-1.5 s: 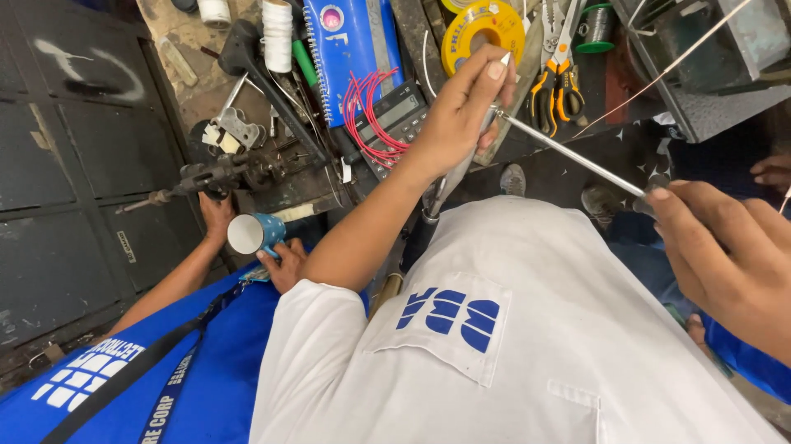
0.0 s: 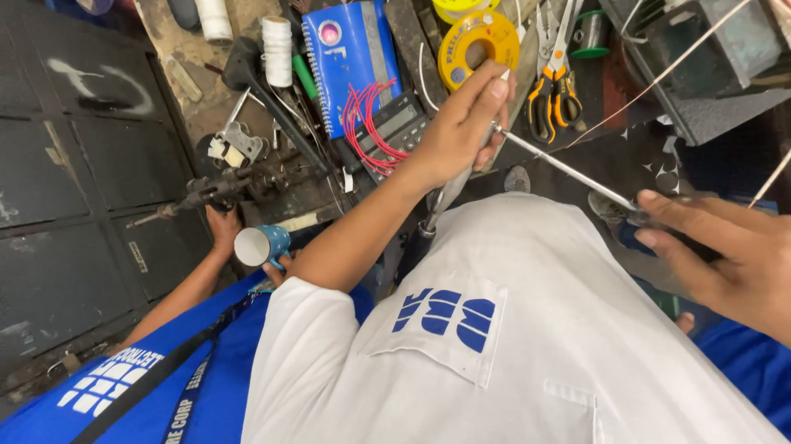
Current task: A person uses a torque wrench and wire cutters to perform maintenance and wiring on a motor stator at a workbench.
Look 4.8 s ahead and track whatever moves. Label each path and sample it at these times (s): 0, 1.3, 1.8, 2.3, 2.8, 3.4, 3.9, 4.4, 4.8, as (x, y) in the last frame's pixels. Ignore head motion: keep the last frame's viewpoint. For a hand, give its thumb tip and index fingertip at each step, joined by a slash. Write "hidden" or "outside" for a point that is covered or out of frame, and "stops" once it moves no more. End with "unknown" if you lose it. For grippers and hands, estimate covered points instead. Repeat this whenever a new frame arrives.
large soldering iron with black handle: (457, 179) (530, 113) (522, 125) (488, 163) (488, 171) (485, 183) (495, 204) (497, 202) (474, 179)
long screwdriver with dark handle: (599, 189) (544, 117) (546, 141) (621, 197) (639, 194) (660, 200) (668, 210) (657, 206) (689, 217)
left hand: (504, 86)/(511, 105) (554, 33)/(549, 0) (546, 125)/(531, 65) (519, 149)/(506, 77) (523, 158)/(511, 86) (525, 164)/(509, 85) (531, 179)/(516, 108) (535, 177)/(529, 105) (507, 172)/(499, 156)
right hand: (649, 240)/(645, 194) (528, 157)/(529, 131) (535, 186)/(540, 149) (646, 240)/(641, 208) (688, 239)/(659, 212) (738, 257)/(685, 212) (704, 261)/(679, 221) (691, 245)/(672, 216) (700, 274)/(703, 228)

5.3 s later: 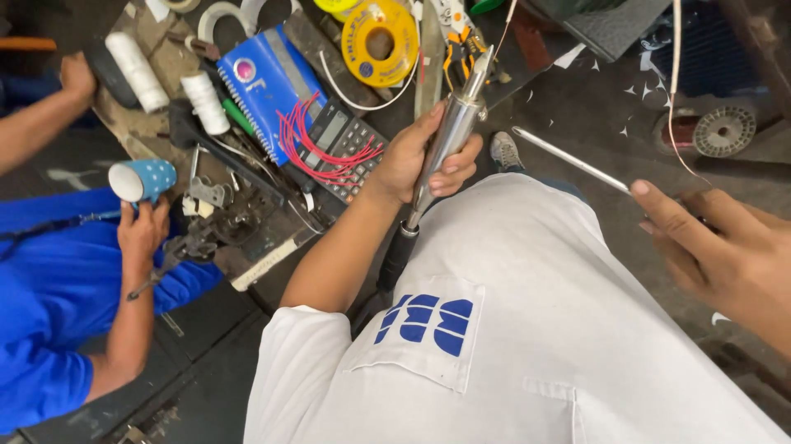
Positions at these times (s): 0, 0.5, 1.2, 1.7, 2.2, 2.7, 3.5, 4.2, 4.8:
large soldering iron with black handle: (435, 170) (451, 165) (443, 166) (443, 172) (427, 182) (416, 199) (270, 184) (266, 161) (773, 175)
long screwdriver with dark handle: (612, 183) (611, 181) (607, 177) (589, 172) (585, 201) (567, 220) (475, 146) (387, 128) (326, 115)
left hand: (442, 107)/(472, 133) (474, 103)/(513, 109) (471, 101)/(495, 113) (462, 101)/(500, 133) (451, 120)/(488, 157) (442, 144)/(466, 178) (219, 136)/(279, 133) (163, 131)/(216, 116) (521, 231)/(531, 215)
right hand: (657, 223)/(642, 184) (666, 223)/(637, 186) (655, 218)/(632, 178) (620, 225)/(611, 172) (615, 249)/(586, 190) (592, 259)/(565, 207) (485, 184)/(465, 140) (382, 226)/(378, 222) (768, 292)/(679, 277)

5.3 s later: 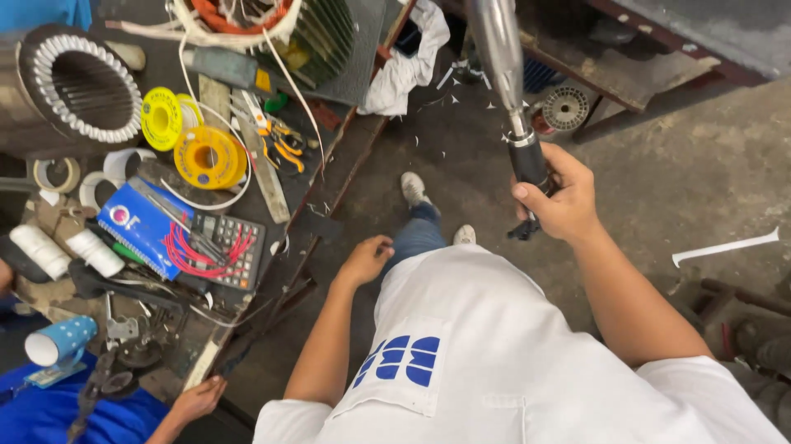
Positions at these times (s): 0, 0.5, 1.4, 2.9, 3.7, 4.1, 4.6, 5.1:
large soldering iron with black handle: (507, 80) outside outside hidden outside outside outside hidden
left hand: (390, 250)/(391, 242) (396, 174)/(396, 173) (412, 205)/(420, 204) (401, 165)/(402, 169) (420, 139)/(437, 161) (432, 50)/(421, 48) (423, 211)/(424, 219) (396, 260)/(398, 256)
right hand: (514, 186)/(517, 152) (561, 13)/(563, 1) outside outside outside outside (507, 77)/(488, 79) (499, 137)/(487, 138)

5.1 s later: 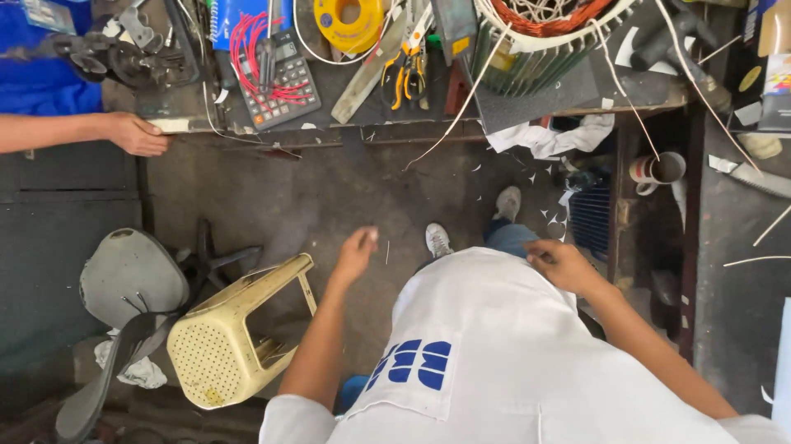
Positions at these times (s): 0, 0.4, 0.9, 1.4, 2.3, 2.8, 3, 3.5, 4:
scissors with orange and black handles: (410, 55) (410, 55) (410, 55) (410, 55) (398, 55) (400, 71) (408, 143) (449, 231) (466, 283)
single short red wire: hidden hidden hidden hidden outside (295, 104) (310, 129) (356, 190) (398, 252)
left hand: (371, 234)/(375, 232) (376, 160)/(376, 154) (242, 78)/(247, 76) (261, 39)/(254, 40) (215, 8)/outside (308, 97)/(319, 87) (339, 106)/(356, 94) (405, 171)/(419, 173) (453, 240)/(462, 247)
right hand: (529, 259)/(522, 249) (561, 242)/(554, 231) (536, 220)/(526, 208) (446, 215)/(448, 204) (389, 91)/(419, 62) (390, 127)/(425, 94) (401, 204)/(425, 154) (448, 282)/(456, 237) (451, 337)/(464, 283)

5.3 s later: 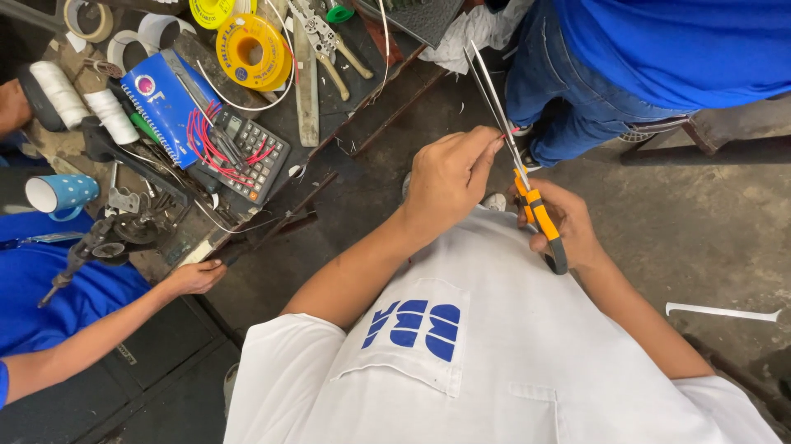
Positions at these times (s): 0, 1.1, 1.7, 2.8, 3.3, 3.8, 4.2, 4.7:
scissors with orange and black handles: (524, 185) (546, 182) (524, 189) (501, 171) (500, 179) (527, 172) (518, 184) (514, 179)
single short red wire: (457, 166) (425, 247) (457, 209) (355, 186) (367, 204) (423, 232) (397, 213) (424, 175)
left hand: (493, 145)/(499, 150) (505, 221)/(484, 242) (493, 211)/(487, 212) (300, 234)/(304, 215) (451, 172)/(463, 176) (468, 233)/(449, 243) (480, 242)/(470, 217) (487, 187)/(449, 174)
right hand: (533, 252)/(516, 186) (526, 158)/(554, 133) (494, 216)/(512, 170) (473, 187)/(493, 163) (467, 204)/(485, 167) (501, 153)/(520, 126) (499, 196)/(502, 157) (485, 221)/(492, 192)

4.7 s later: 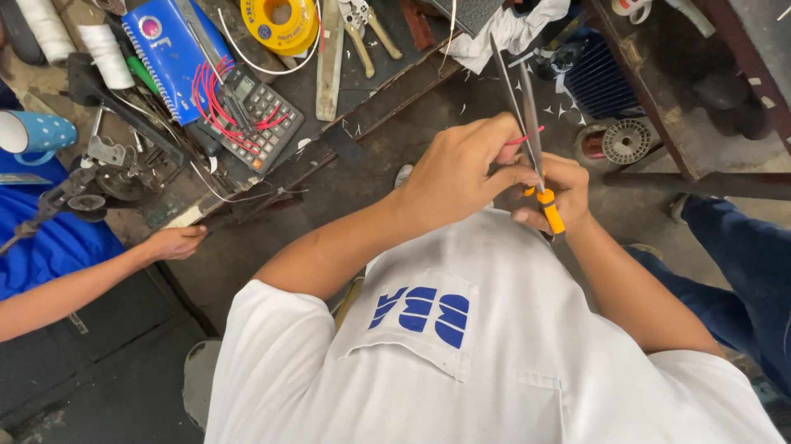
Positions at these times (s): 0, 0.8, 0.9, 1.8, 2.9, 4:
scissors with orange and black handles: (539, 179) (585, 178) (599, 170) (564, 168) (548, 176) (546, 161)
single short red wire: (476, 158) (474, 143) (478, 137) (478, 189) (465, 124) (496, 111)
left hand: (541, 177)/(503, 160) (531, 134)/(465, 152) (540, 145)/(485, 151) (547, 138)/(558, 162) (544, 134)/(553, 123) (531, 100)/(546, 105)
right hand: (510, 216)/(518, 188) (540, 213)/(552, 171) (550, 205)/(558, 164) (532, 170)/(561, 129) (523, 241)/(523, 183) (513, 202)/(522, 175)

